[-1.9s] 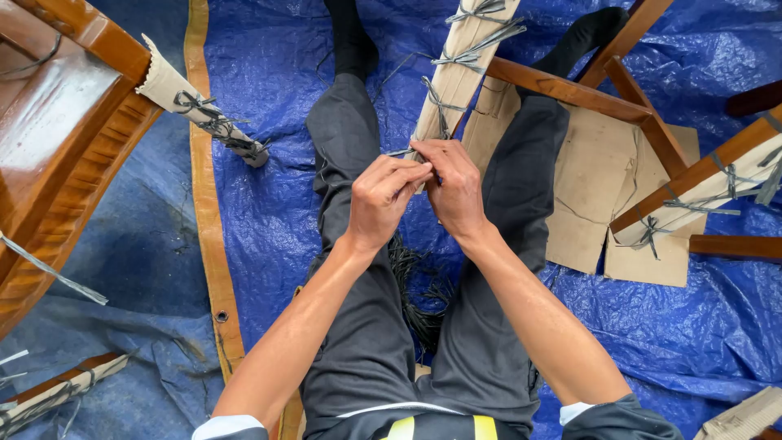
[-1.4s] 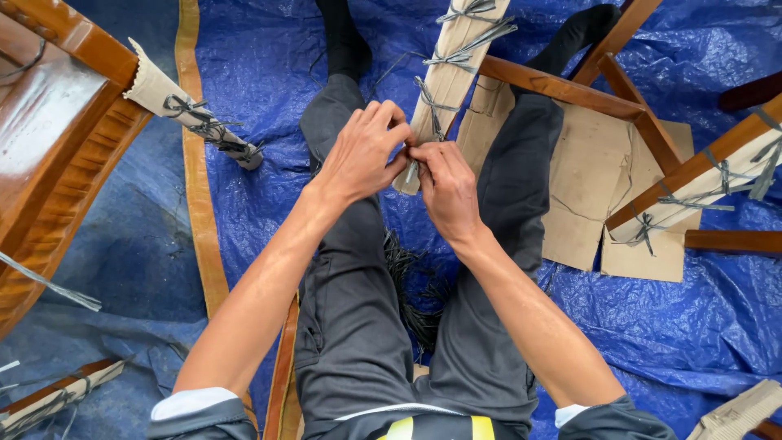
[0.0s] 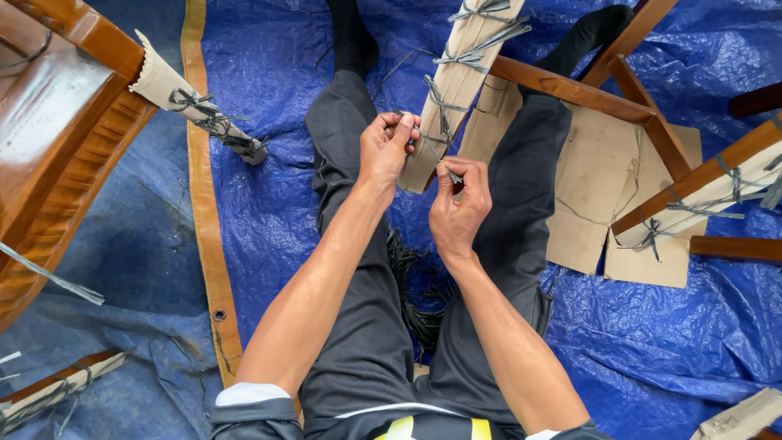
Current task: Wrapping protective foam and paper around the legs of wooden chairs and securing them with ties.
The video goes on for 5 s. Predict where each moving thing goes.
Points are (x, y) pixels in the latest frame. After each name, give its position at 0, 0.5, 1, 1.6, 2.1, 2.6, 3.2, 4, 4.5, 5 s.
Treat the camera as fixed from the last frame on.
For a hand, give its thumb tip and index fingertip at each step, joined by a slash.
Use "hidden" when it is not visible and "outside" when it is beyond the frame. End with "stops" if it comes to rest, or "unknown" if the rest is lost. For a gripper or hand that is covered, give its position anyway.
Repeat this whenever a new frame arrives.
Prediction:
left hand: (409, 116)/(413, 120) (418, 146)/(422, 133) (407, 123)/(407, 118) (420, 145)/(417, 142) (416, 141)/(415, 129) (414, 143)/(421, 129) (419, 143)/(418, 133) (425, 134)/(431, 126) (425, 141)/(423, 131) (422, 137)/(432, 125)
right hand: (441, 163)/(445, 167) (424, 144)/(429, 140) (435, 147)/(438, 141) (428, 141)/(424, 129) (428, 138)/(427, 131) (424, 142)/(425, 136) (428, 148)/(429, 139) (433, 141)/(441, 139) (429, 140)/(437, 132) (431, 140)/(441, 140)

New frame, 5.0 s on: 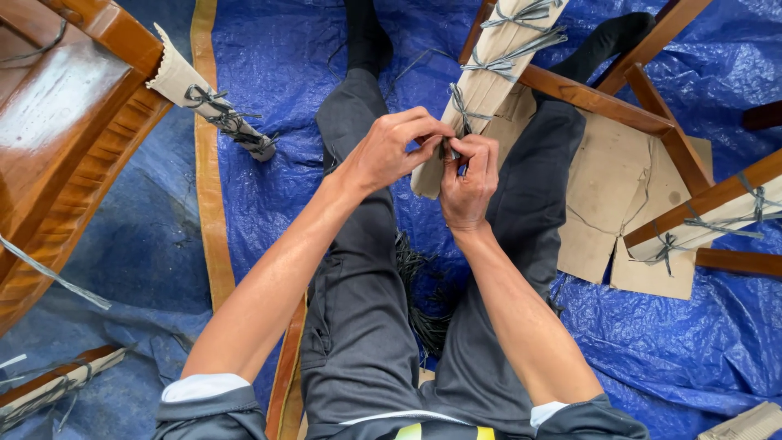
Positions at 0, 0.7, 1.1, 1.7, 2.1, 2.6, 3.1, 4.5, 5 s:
bundle of gray plastic ties: (419, 293) (419, 293) (419, 293) (439, 222) (442, 210) (434, 218) (431, 227) (416, 275) (416, 275)
single gray plastic tie: hidden hidden hidden hidden hidden hidden hidden (424, 159) (442, 192)
left hand: (437, 138)/(448, 127) (431, 128)/(432, 119) (401, 192)/(405, 181) (389, 187)/(392, 183) (410, 209)/(404, 204) (412, 188)/(406, 182) (436, 187)/(430, 180) (404, 121)/(405, 123) (395, 156)/(400, 157)
right hand: (445, 142)/(455, 142) (457, 171)/(474, 164) (423, 245)/(441, 236) (411, 253)/(425, 250) (412, 247)/(424, 237) (408, 254)/(420, 241) (407, 257)/(417, 250) (435, 237)/(445, 219) (498, 213)/(484, 218)

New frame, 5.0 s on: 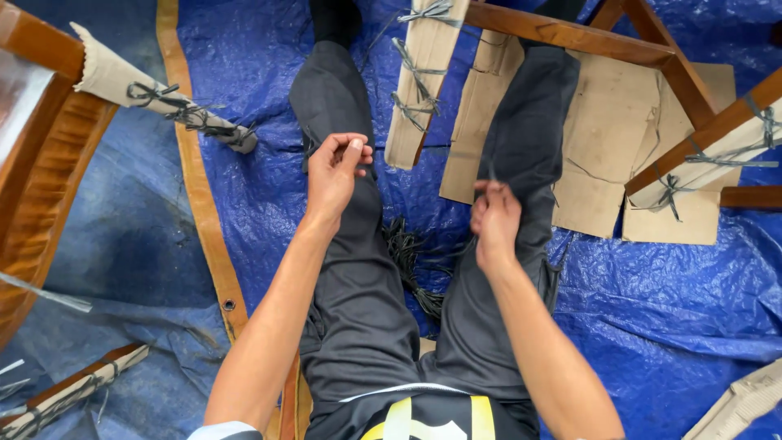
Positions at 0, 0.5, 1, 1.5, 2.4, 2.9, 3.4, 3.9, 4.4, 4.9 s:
single gray plastic tie: (422, 169) (411, 142) (392, 131) (401, 163) (390, 153) (398, 153) (407, 139) (409, 147) (399, 145) (390, 140)
left hand: (360, 139)/(368, 139) (408, 101)/(419, 102) (357, 124)/(366, 119) (385, 160)/(382, 150) (373, 143)/(393, 133) (401, 135)/(403, 155) (348, 92)/(361, 97) (403, 156)/(406, 139) (395, 151)/(397, 141) (389, 168)/(389, 156)
right hand: (489, 181)/(475, 189) (433, 131)/(424, 126) (447, 155)/(437, 150) (420, 166)/(411, 153) (394, 158)/(394, 151) (407, 161)/(403, 152) (427, 161)/(425, 166) (413, 153)/(416, 152) (409, 152)/(406, 143) (401, 141)/(402, 132)

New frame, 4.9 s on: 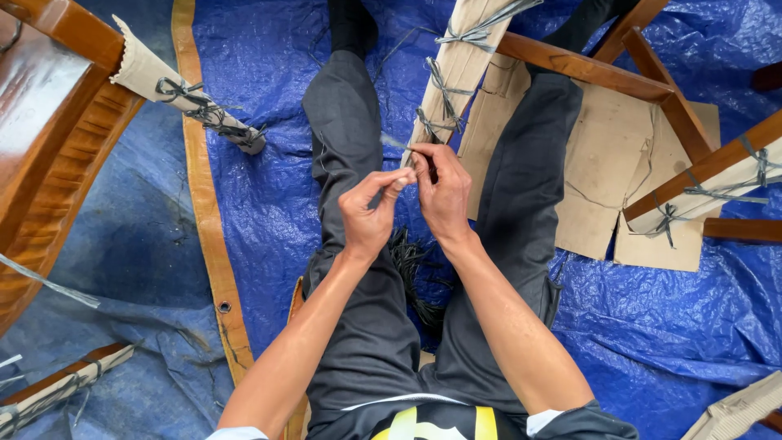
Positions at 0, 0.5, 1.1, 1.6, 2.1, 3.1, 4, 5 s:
single gray plastic tie: (407, 152) (411, 143) (419, 157) (417, 152) (415, 154) (407, 155) (403, 156) (423, 157)
left hand: (405, 178)/(406, 167) (404, 158)/(408, 144) (409, 162)/(410, 147) (409, 154)/(407, 146) (407, 153)/(406, 146) (405, 156)/(402, 154) (394, 159)/(395, 152) (376, 189)/(378, 180)
right hand: (417, 154)/(418, 146) (415, 156)/(415, 151) (420, 153)/(425, 147) (420, 152)/(423, 148) (415, 160)/(417, 153) (414, 162)/(411, 157) (412, 160)/(409, 150) (400, 301)/(418, 272)

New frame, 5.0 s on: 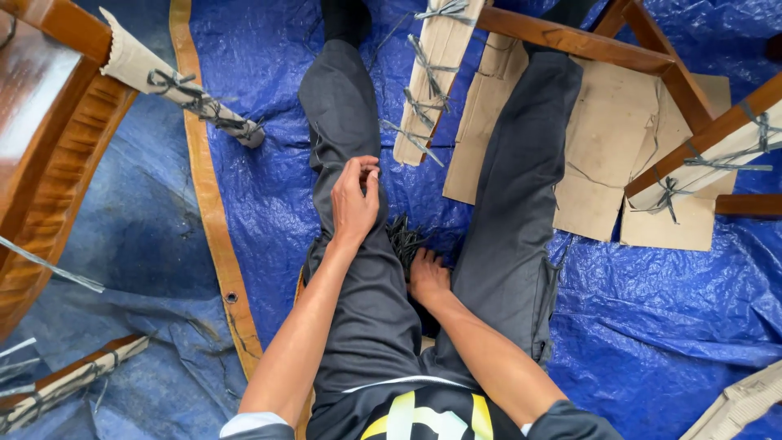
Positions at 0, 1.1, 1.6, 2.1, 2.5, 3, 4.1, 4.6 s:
bundle of gray plastic ties: (407, 248) (462, 207) (447, 222) (441, 220) (425, 229) (431, 271) (389, 235) (422, 208)
single gray plastic tie: hidden hidden hidden (429, 179) (402, 166) (448, 223) (465, 226) hidden
left hand: (371, 171)/(373, 161) (441, 188)/(439, 184) (425, 164)/(423, 164) (419, 170)/(413, 172) (346, 110)/(345, 122) (433, 209)/(429, 212) (398, 240)/(369, 242) (430, 233)/(423, 225)
right hand: (406, 284)/(423, 255) (439, 225)/(454, 209) (425, 240)/(437, 230) (422, 244)/(432, 231) (427, 254)/(436, 246) (448, 229)/(437, 212) (462, 217)/(453, 220) (439, 227)/(430, 228)

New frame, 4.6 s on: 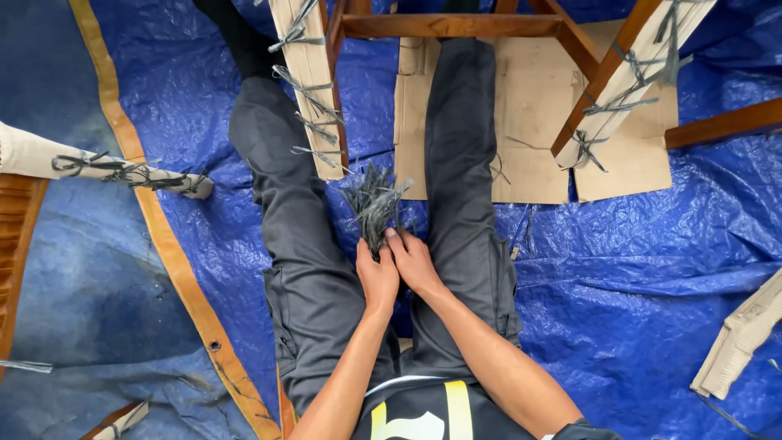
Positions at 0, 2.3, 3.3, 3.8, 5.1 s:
wooden chair with cardboard-wrapped legs: (477, 26) hidden outside (486, 28) (518, 10)
bundle of gray plastic ties: (376, 218) (623, 261) outside outside outside
right hand: (391, 231)/(387, 234) (595, 258)/(587, 261) (729, 234)/(713, 238) (759, 264)/(740, 265) outside

